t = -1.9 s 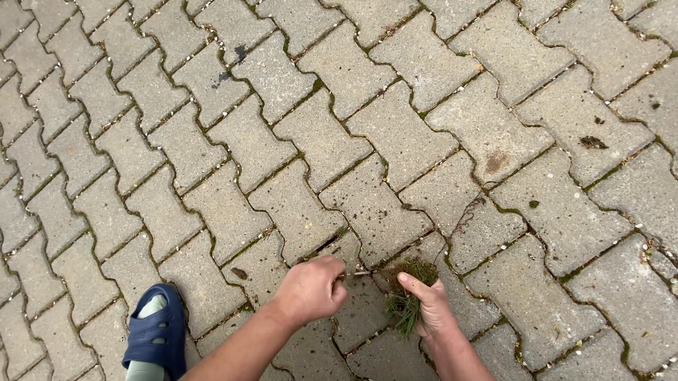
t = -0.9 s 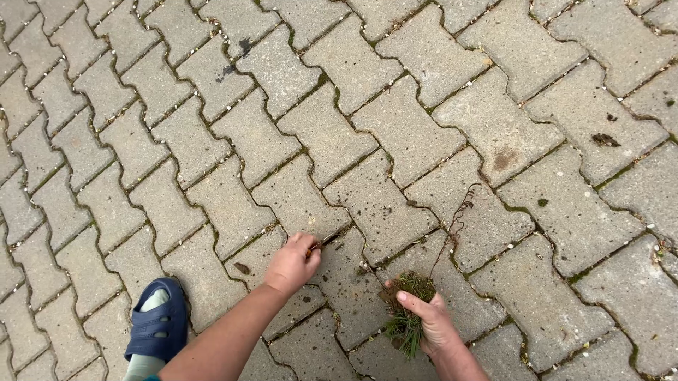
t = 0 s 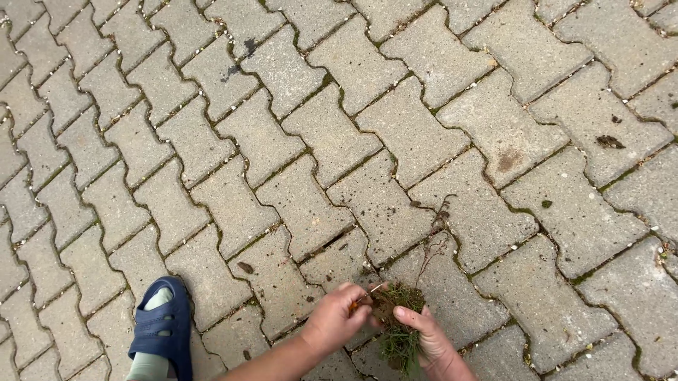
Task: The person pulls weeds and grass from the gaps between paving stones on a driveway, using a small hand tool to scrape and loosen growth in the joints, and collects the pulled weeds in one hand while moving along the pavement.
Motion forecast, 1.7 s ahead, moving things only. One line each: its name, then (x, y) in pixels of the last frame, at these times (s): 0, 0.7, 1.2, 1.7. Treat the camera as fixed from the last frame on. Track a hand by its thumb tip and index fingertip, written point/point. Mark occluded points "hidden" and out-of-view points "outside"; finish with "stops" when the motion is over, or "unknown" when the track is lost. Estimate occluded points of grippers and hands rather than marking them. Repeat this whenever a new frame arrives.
small metal weeding tool with orange handle: (364, 297) (379, 274) (362, 224) hidden
large clump of grass, moss and roots: (399, 323) (413, 312) (431, 310) (464, 337)
left hand: (370, 309)/(368, 317) (390, 285)/(393, 286) (358, 232)/(365, 230) (392, 165)/(393, 159)
right hand: (399, 312)/(427, 307) (409, 304)/(398, 290) (426, 298)/(438, 295) (451, 335)/(452, 322)

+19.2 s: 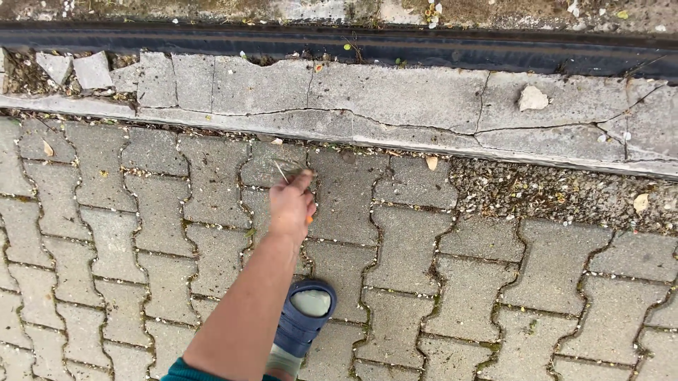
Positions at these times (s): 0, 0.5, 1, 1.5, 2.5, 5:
small metal weeding tool with orange handle: (287, 181) (369, 223) (353, 154) (340, 155) (312, 153) outside
small tuft of grass and weeds: hidden (387, 219) (419, 217) (403, 212) (405, 224) outside
left hand: (311, 181)/(311, 182) (375, 233)/(369, 227) (364, 154)/(351, 152) (350, 158)/(347, 162) (316, 151)/(307, 149) outside

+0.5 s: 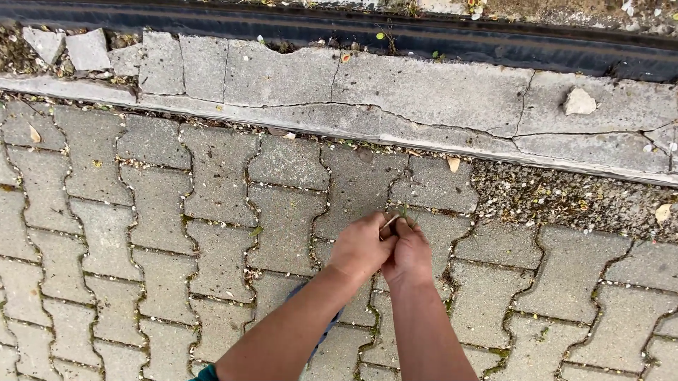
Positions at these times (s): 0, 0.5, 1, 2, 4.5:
small metal weeding tool with orange handle: (388, 223) (369, 150) (354, 151) (326, 146) outside
small tuft of grass and weeds: (404, 219) (438, 219) (422, 213) (423, 225) outside
left hand: (393, 234)/(387, 227) (380, 150)/(367, 147) (364, 154)/(362, 158) (330, 145)/(321, 142) outside
right hand: (407, 217)/(403, 216) (436, 204)/(431, 218) (424, 200)/(412, 198) (420, 213)/(411, 208) outside

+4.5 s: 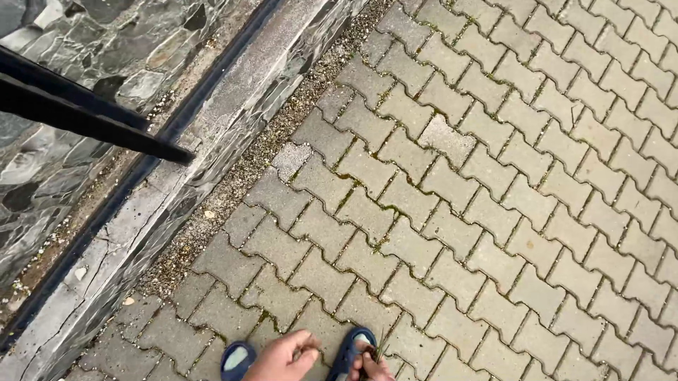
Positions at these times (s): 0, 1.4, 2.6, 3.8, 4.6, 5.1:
small metal weeding tool with orange handle: (298, 353) (300, 237) (312, 246) (299, 243) (313, 243) (270, 223)
small tuft of grass and weeds: (370, 361) (341, 254) (346, 256) (354, 260) (342, 264) (346, 258)
left hand: (314, 354)/(319, 351) (292, 247)/(293, 253) (302, 250)/(303, 248) (304, 245)/(293, 241) (314, 249)/(312, 251) (276, 223)/(269, 219)
right hand: (365, 355)/(359, 343) (345, 252)/(335, 253) (349, 255)/(340, 253) (354, 248)/(348, 248) (340, 252)/(334, 254) (344, 243)/(338, 246)

